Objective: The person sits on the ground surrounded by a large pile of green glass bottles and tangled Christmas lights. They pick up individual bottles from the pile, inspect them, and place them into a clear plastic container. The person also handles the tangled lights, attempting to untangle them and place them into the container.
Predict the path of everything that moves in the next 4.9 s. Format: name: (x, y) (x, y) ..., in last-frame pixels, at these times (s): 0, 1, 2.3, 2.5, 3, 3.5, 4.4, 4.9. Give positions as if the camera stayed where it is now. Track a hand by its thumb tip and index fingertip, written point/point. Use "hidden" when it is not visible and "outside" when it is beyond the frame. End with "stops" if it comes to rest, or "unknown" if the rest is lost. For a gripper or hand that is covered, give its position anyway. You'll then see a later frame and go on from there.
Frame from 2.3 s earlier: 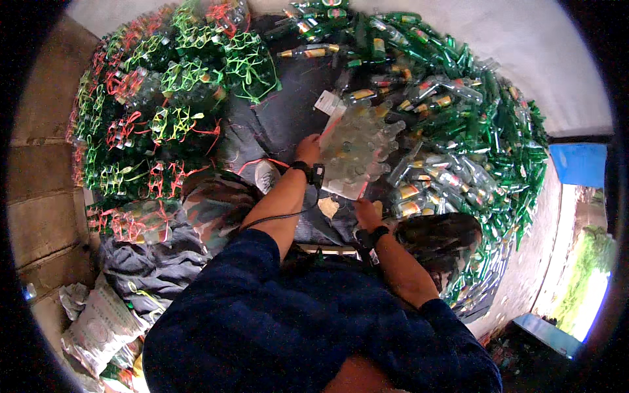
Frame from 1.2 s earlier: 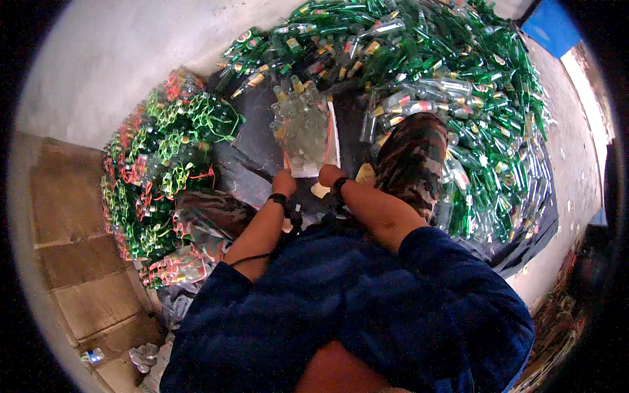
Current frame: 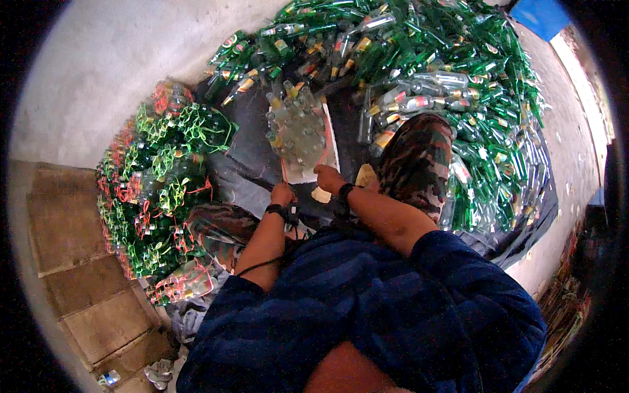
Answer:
red plastic tying string: (323, 159) (272, 149) (292, 161) (294, 163) (318, 170) (317, 175) stops
left hand: (293, 188)/(293, 191) (271, 169)/(268, 170) (293, 176)/(294, 172) (296, 180)/(297, 177) (297, 183)/(297, 186) (310, 182)/(310, 181) (316, 180)/(314, 178) (317, 175)/(319, 181)
right hand: (322, 178)/(319, 174) (339, 186)/(340, 187) (330, 187)/(332, 189) (329, 191)/(331, 190) (319, 196)/(322, 195) (315, 191)/(315, 190) (317, 187)/(319, 188) (320, 183)/(326, 181)

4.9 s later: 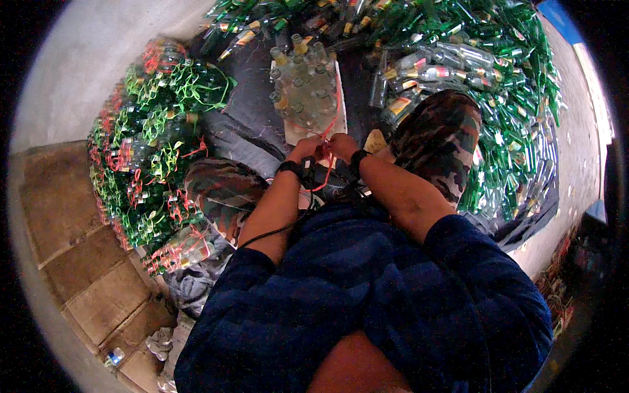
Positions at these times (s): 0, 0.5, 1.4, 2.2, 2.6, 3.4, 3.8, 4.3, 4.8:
red plastic tying string: (326, 139) (333, 134) (330, 128) (329, 127) (330, 115) (333, 114) (330, 115) stops
left hand: (325, 138)/(327, 144) (328, 152)/(332, 142) (322, 142)/(322, 139) (337, 145)/(333, 133) (319, 132)/(315, 132) (325, 131)/(325, 134) (324, 135)/(325, 136) stops
right hand: (327, 147)/(333, 145) (332, 141)/(340, 139) (341, 140)/(344, 140) (339, 141)/(331, 134) (328, 138)/(329, 137) (324, 128)/(328, 126) (323, 131)/(324, 132) (324, 128)/(325, 133) (322, 135)/(324, 134)

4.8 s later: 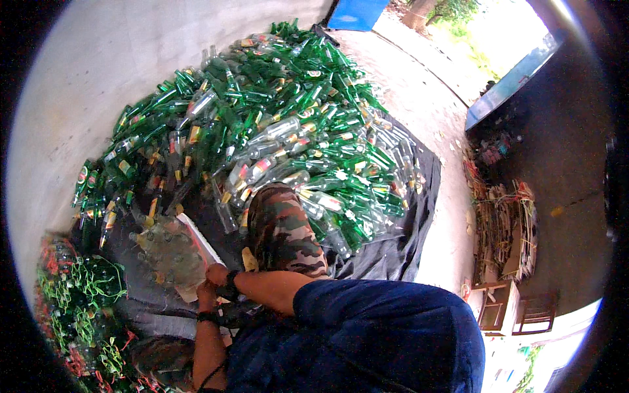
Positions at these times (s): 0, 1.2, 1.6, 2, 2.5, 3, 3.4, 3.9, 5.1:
red plastic tying string: (206, 262) (219, 268) (219, 269) (220, 272) (217, 276) (217, 279) (215, 280) (218, 278) (213, 275)
left hand: (216, 280)/(217, 278) (220, 275)/(221, 275) (220, 275)/(218, 271) (227, 279)/(222, 273) (225, 281)/(222, 274) (222, 291)/(214, 283) (222, 291)/(225, 291) (227, 298)/(231, 292) (234, 298)/(232, 293)
right hand: (212, 278)/(214, 277) (229, 282)/(235, 280) (229, 285)/(231, 282) (231, 291)/(235, 287) (226, 273)/(226, 271) (226, 273)/(229, 274) (221, 280)/(224, 277) (225, 291)/(231, 287) (230, 283)/(231, 278)

